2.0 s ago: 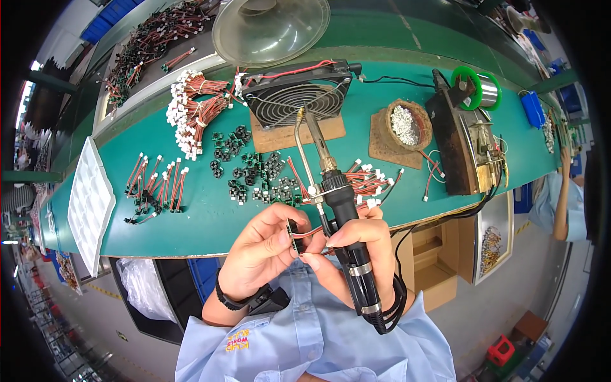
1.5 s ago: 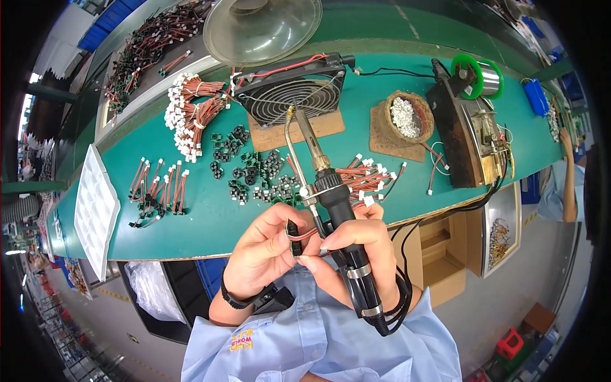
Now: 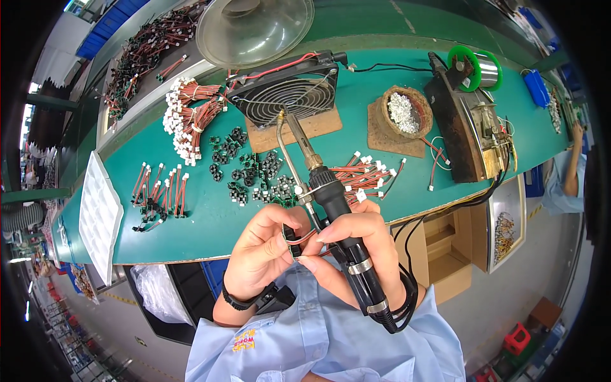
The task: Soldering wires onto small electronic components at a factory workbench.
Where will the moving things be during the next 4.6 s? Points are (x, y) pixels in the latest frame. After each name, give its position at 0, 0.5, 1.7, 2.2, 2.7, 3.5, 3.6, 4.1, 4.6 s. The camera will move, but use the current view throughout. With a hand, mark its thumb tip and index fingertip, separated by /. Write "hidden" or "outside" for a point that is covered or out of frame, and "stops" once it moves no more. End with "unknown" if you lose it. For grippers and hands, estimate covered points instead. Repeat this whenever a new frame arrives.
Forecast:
black soldering iron with solder feed tube: (334, 202) (331, 204) (391, 213) (353, 269) (354, 268) (355, 271) (355, 271) (374, 278) (431, 235)
small green circuit board: (292, 241) (292, 243) (270, 213) (263, 210) (266, 210) (265, 212) (265, 211) (259, 209) (253, 219)
red and black wire with white connector: (323, 253) (324, 254) (306, 206) (295, 194) (298, 192) (298, 195) (298, 194) (304, 198) (308, 207)
left hand: (277, 239)/(292, 224) (280, 240)/(294, 227) (269, 218)/(264, 215) (263, 212)/(255, 212) (266, 213)/(260, 213) (265, 216)/(258, 217) (264, 217)/(259, 215) (255, 211)/(257, 210) (247, 220)/(254, 216)
right hand: (304, 258)/(326, 236) (305, 258)/(322, 235) (350, 273)/(388, 226) (348, 297)/(353, 275) (348, 295)/(352, 271) (347, 298)/(355, 277) (347, 298)/(355, 277) (365, 312)/(379, 283) (411, 269)/(442, 236)

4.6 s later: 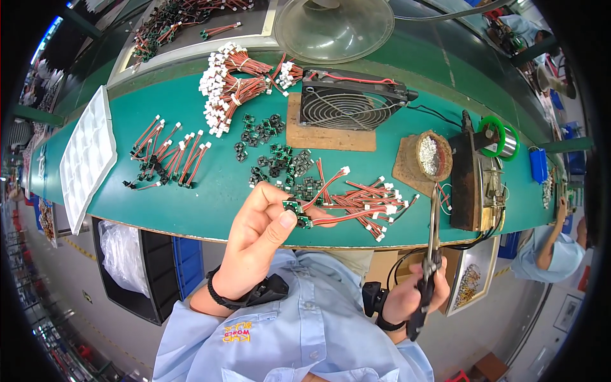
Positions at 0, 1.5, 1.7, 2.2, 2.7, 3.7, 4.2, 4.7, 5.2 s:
black soldering iron with solder feed tube: (431, 265) (393, 211) (387, 213) (380, 223) (383, 216) (378, 216) stops
small green circuit board: (297, 213) (186, 183) stops
small green circuit board: hidden (299, 223) (322, 239) (319, 235) (322, 241) (329, 255) stops
red and black wire with white connector: hidden (354, 226) (346, 243) (340, 238) (343, 245) (358, 262) stops
left hand: (288, 212)/(291, 210) (295, 223)/(297, 208) (323, 247)/(327, 237) (324, 242)/(327, 237) (328, 246)/(332, 241) (322, 251)/(332, 234) stops
right hand: (408, 291)/(439, 268) (357, 235)/(383, 217) (349, 247)/(377, 228) (345, 245)/(359, 244) (343, 247)/(371, 233) (334, 262)/(368, 234) (336, 262)/(369, 234) (337, 259)/(374, 238) (338, 260)/(367, 230)

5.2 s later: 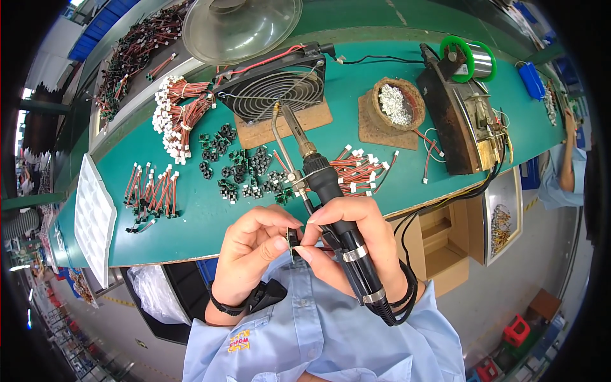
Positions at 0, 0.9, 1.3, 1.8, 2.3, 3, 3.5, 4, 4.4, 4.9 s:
black soldering iron with solder feed tube: (327, 191) (323, 193) (336, 186) (376, 220) (346, 262) (349, 259) (347, 260) (348, 261) (372, 236) (413, 175)
small green circuit board: (295, 246) (296, 249) (298, 251) (275, 217) (266, 208) (271, 207) (273, 207) (275, 207) (271, 213) (249, 213)
red and black wire with white connector: (325, 248) (327, 247) (330, 244) (301, 192) (288, 182) (297, 176) (298, 175) (300, 175) (296, 185) (276, 187)
right hand: (305, 251)/(315, 213) (308, 252)/(314, 212) (312, 252)/(323, 213) (353, 279)/(388, 232) (343, 293)/(347, 269) (344, 289)/(345, 271) (344, 288)/(349, 268) (344, 291)/(349, 271) (367, 269)/(380, 252) (393, 194)/(403, 182)

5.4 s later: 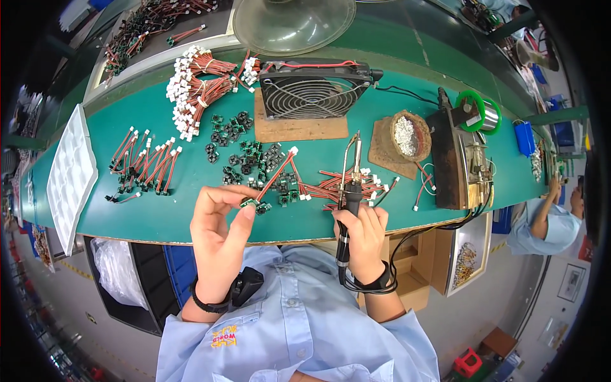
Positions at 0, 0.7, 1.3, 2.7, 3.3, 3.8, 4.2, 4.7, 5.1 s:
black soldering iron with solder feed tube: (351, 199) (365, 206) (346, 200) (337, 198) (332, 197) (335, 195) (338, 195) (360, 189) (368, 241)
small green circuit board: (255, 205) (307, 238) (294, 229) (298, 229) (297, 228) (297, 229) (297, 229) (295, 228) (266, 194)
red and black wire with white connector: (276, 176) (295, 202) (313, 228) (307, 227) (303, 229) (304, 229) (306, 229) (310, 209) (259, 176)
red and black wire with white connector: hidden (337, 243) (332, 251) (326, 249) (324, 250) (328, 249) (330, 249) (330, 239) (306, 185)
left hand: (250, 207)/(239, 201) (305, 244)/(313, 226) (283, 223)/(297, 202) stops
right hand: (341, 223)/(339, 210) (331, 241)/(358, 227) (311, 249)/(341, 230) (307, 250)/(331, 229) (307, 251)/(326, 226) (314, 248)/(330, 221) (315, 250)/(332, 221) (316, 242)/(343, 214) (343, 277)/(373, 251)

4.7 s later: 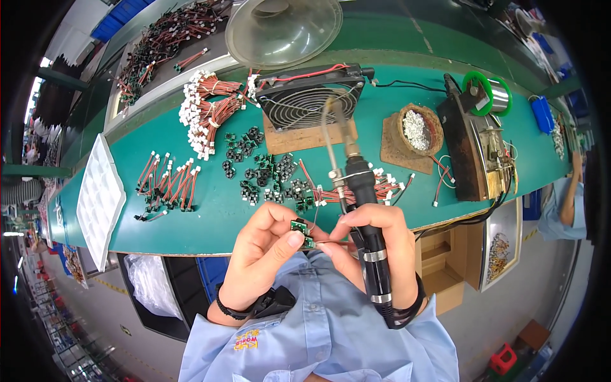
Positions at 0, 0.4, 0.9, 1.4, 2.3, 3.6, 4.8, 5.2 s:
black soldering iron with solder feed tube: (363, 191) (377, 243) (355, 270) (356, 268) (354, 270) (428, 203) (401, 197) (379, 199)
small green circuit board: (303, 234) (275, 204) (275, 204) (276, 205) (276, 206) (204, 205) hidden hidden
small green circuit board: hidden hidden hidden hidden hidden hidden (308, 206) (315, 233)
red and black wire with white connector: (316, 215) (267, 188) (263, 186) (264, 186) (263, 187) (207, 185) hidden hidden
red and black wire with white connector: (336, 243) (312, 192) (307, 185) (310, 186) (311, 187) (236, 189) hidden hidden
red and black wire with white connector: hidden hidden hidden hidden hidden hidden (368, 207) (350, 231)
left hand: (298, 234)/(299, 224) (270, 207)/(266, 209) (272, 210)/(266, 208) (275, 210)/(269, 209) (273, 211)/(268, 211) (200, 208)/(199, 200) (303, 214)/(304, 200) (309, 240)/(310, 222)
right hand: (324, 246)/(345, 217) (355, 280)/(381, 252) (347, 294)/(352, 274) (349, 293)/(353, 272) (347, 301)/(357, 273) (414, 206)/(434, 184) (371, 215)/(391, 205) (349, 233)/(371, 210)

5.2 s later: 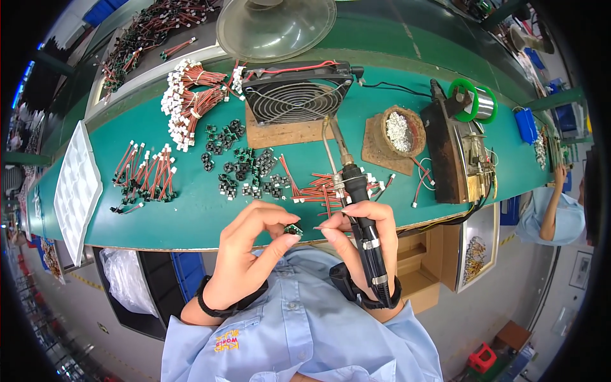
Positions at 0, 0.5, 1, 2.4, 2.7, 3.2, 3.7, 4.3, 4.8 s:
black soldering iron with solder feed tube: (359, 197) (343, 196) (337, 201) (336, 198) (336, 198) (342, 195) (356, 194) (343, 273) (339, 273)
small green circuit board: (293, 230) (292, 246) (292, 250) (296, 250) (297, 253) (297, 257) (299, 255) (273, 216) (271, 216)
red and black wire with white connector: (329, 228) (321, 247) (323, 254) (326, 251) (328, 247) (327, 246) (328, 241) (297, 192) (298, 194)
left hand: (287, 236)/(289, 219) (282, 244)/(293, 230) (280, 244)/(298, 231) (286, 247)/(299, 231) (286, 251)/(289, 237) (291, 257)/(290, 243) (292, 253)/(288, 242) (268, 216)/(257, 211) (271, 217)/(259, 213)
right hand: (327, 231)/(351, 207) (309, 250)/(332, 221) (304, 255)/(329, 234) (308, 251)/(328, 222) (309, 255)/(330, 221) (312, 255)/(337, 219) (316, 256)/(346, 216) (335, 296)/(344, 278) (333, 300)/(344, 275)

